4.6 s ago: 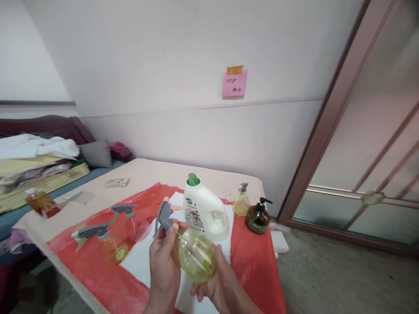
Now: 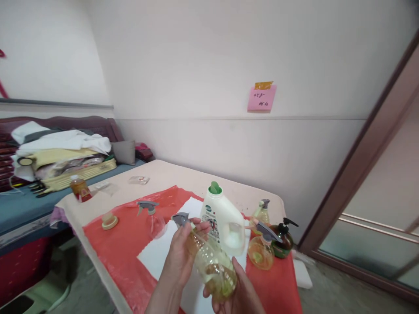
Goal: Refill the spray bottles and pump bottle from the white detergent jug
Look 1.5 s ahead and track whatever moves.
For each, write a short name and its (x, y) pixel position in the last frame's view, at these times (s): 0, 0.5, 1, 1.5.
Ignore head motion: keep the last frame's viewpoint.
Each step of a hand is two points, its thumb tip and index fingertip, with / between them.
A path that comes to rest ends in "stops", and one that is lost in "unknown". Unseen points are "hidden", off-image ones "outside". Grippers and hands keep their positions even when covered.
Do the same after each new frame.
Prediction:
gray trigger spray head with pale green nozzle: (181, 219) (177, 226) (186, 229) (109, 242)
left hand: (189, 220)/(198, 221) (195, 221)/(194, 228) (203, 227)/(202, 234) (137, 217)/(137, 229)

